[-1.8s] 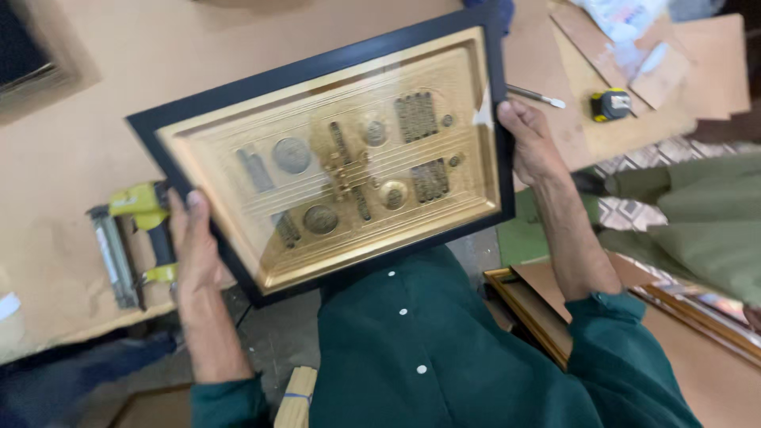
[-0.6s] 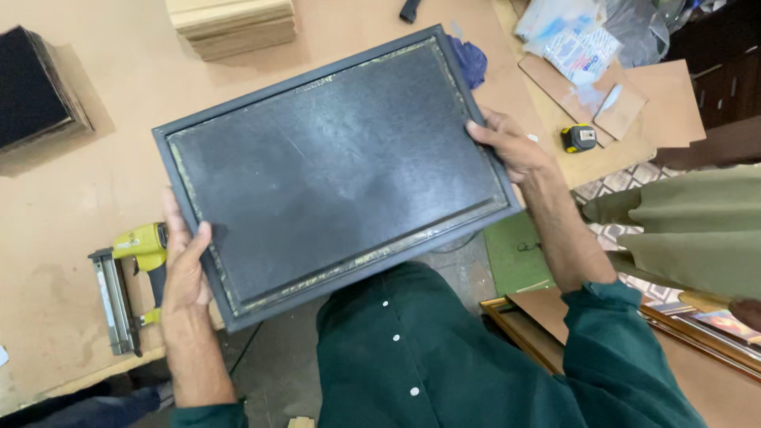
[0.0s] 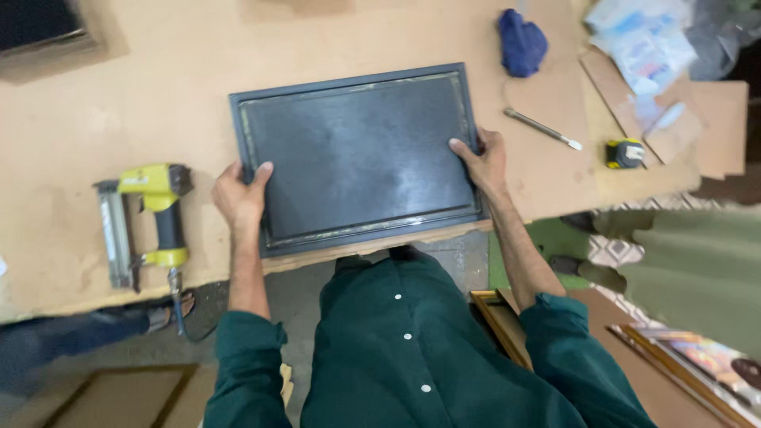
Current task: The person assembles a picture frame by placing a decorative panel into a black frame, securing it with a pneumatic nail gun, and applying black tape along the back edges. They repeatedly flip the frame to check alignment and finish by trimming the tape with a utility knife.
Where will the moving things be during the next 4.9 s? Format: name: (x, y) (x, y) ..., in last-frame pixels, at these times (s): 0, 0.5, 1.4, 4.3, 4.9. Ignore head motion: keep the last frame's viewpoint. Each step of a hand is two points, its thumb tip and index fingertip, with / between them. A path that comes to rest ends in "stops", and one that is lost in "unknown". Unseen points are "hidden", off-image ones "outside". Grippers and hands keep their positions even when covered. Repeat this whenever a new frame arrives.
black picture frame with gold panel: (358, 159) (367, 140) (364, 154) stops
yellow pneumatic nail gun: (147, 218) (147, 218) outside hidden hidden
left hand: (272, 165)/(250, 166) (224, 188)/(198, 177) (47, 211)/outside (309, 372)/(287, 372) (345, 412)/(331, 331)
right hand: (451, 140)/(462, 127) (449, 140)/(482, 116) (295, 243)/(298, 228) (206, 274)/(205, 266) (373, 398)/(370, 378)

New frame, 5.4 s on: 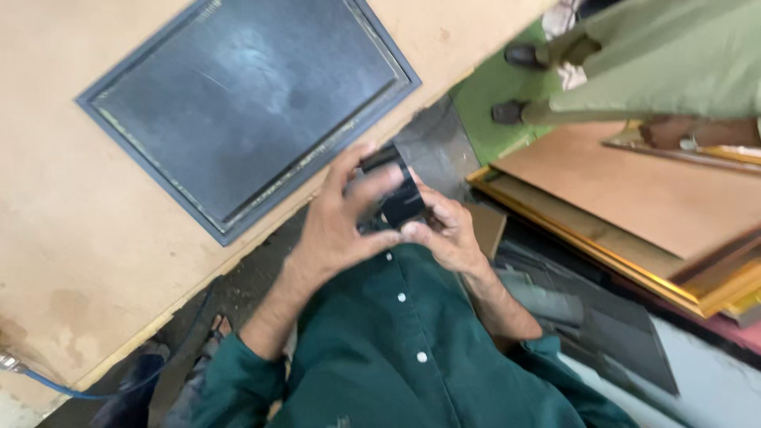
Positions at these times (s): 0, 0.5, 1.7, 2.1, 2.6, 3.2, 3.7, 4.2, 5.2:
roll of black tape: (389, 188) (415, 122) (430, 59) (428, 30) (431, 43) (434, 48) (439, 55) (447, 58) (450, 65)
left hand: (402, 240)/(389, 171) (422, 175)/(392, 74) outside (445, 58)/outside (451, 97)/outside (454, 105)/(407, 0) (443, 112)/(430, 19) (447, 116)/(435, 32) (450, 117)/(454, 60)
right hand: (406, 230)/(402, 204) (429, 168)/(415, 145) (439, 115)/(434, 79) (444, 92)/(428, 47) (453, 87)/(428, 63) (452, 90)/(431, 62) (456, 99)/(433, 72) (464, 105)/(443, 74) (470, 112)/(450, 78)

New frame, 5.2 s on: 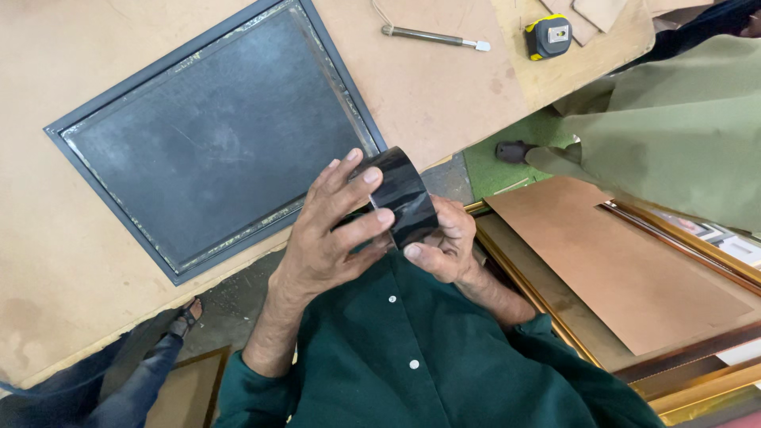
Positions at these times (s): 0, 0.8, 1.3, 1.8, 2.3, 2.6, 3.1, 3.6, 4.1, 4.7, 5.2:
roll of black tape: (400, 197) (402, 202) (392, 197) (388, 197) (361, 186) (358, 184) (378, 193) (414, 210) (420, 200) (408, 209) (413, 224)
left hand: (396, 238)/(390, 217) (396, 268)/(352, 168) (388, 228)/(384, 192) (370, 216)/(361, 202) (348, 201)/(328, 171) (343, 189)/(331, 181) (362, 177)/(353, 161) (302, 29)/(286, 29) outside outside outside
right hand: (412, 245)/(400, 206) (407, 252)/(399, 229) (391, 244)/(392, 218) (383, 241)/(389, 222) (374, 231)/(378, 214) (366, 225)/(364, 203) (371, 216)/(369, 187) (404, 224)/(406, 211) (427, 215)/(421, 213) (414, 217)/(411, 220) (419, 230)/(414, 231)

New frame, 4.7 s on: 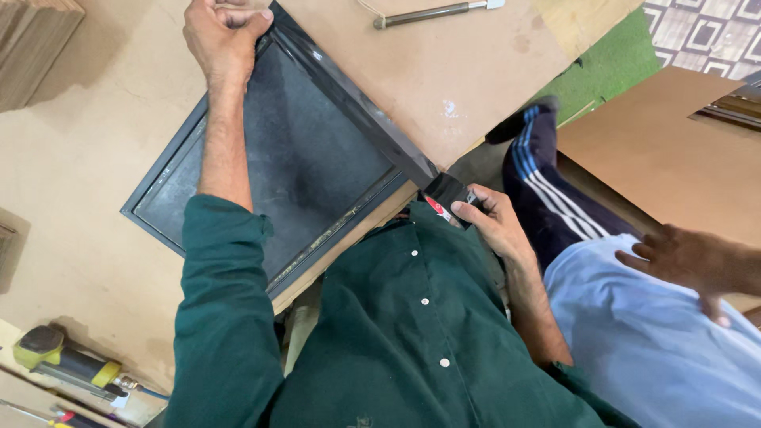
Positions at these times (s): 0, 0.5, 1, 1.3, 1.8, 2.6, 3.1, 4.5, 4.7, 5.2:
roll of black tape: (448, 200) (457, 214) (454, 218) (448, 219) (451, 218) (455, 217) (457, 222) (448, 219) stops
left hand: (266, 13)/(245, 3) (279, 17)/(261, 13) (279, 26)/(252, 10) (276, 26)/(252, 9) (279, 23)/(253, 9) (277, 11)/outside (269, 17)/outside (282, 19)/outside (281, 18)/outside (266, 31)/outside
right hand: (456, 208)/(454, 211) (464, 219)/(460, 221) (463, 223)/(455, 219) (458, 224)/(451, 221) (458, 225)/(455, 230) (459, 230)/(457, 230) (464, 233)/(462, 235) (454, 231)/(452, 234) (453, 232)/(451, 235) (447, 229)/(447, 234)

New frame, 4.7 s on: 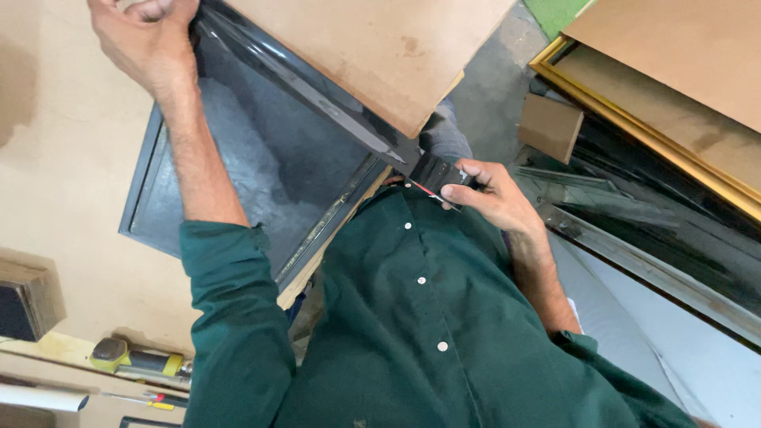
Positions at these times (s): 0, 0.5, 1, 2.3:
left hand: outside (184, 7)/outside (180, 9)/outside (193, 3)/outside
right hand: (446, 191)/(445, 194) (439, 188)/(442, 193) (439, 189)/(441, 195) (430, 182)/(433, 185)

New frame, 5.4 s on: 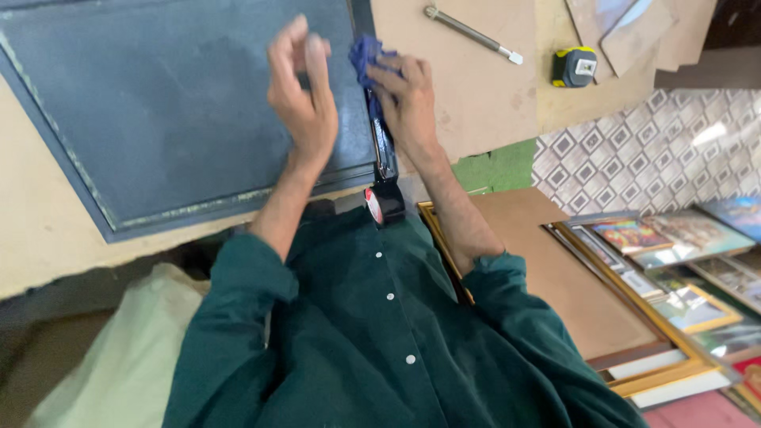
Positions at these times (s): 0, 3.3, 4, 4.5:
blue cloth: (372, 62) (421, 36) stops
red and black utility knife: hidden outside (481, 133) (447, 173)
left hand: (318, 52)/(304, 40) outside (373, 210)/(356, 209) (392, 187)/(368, 177)

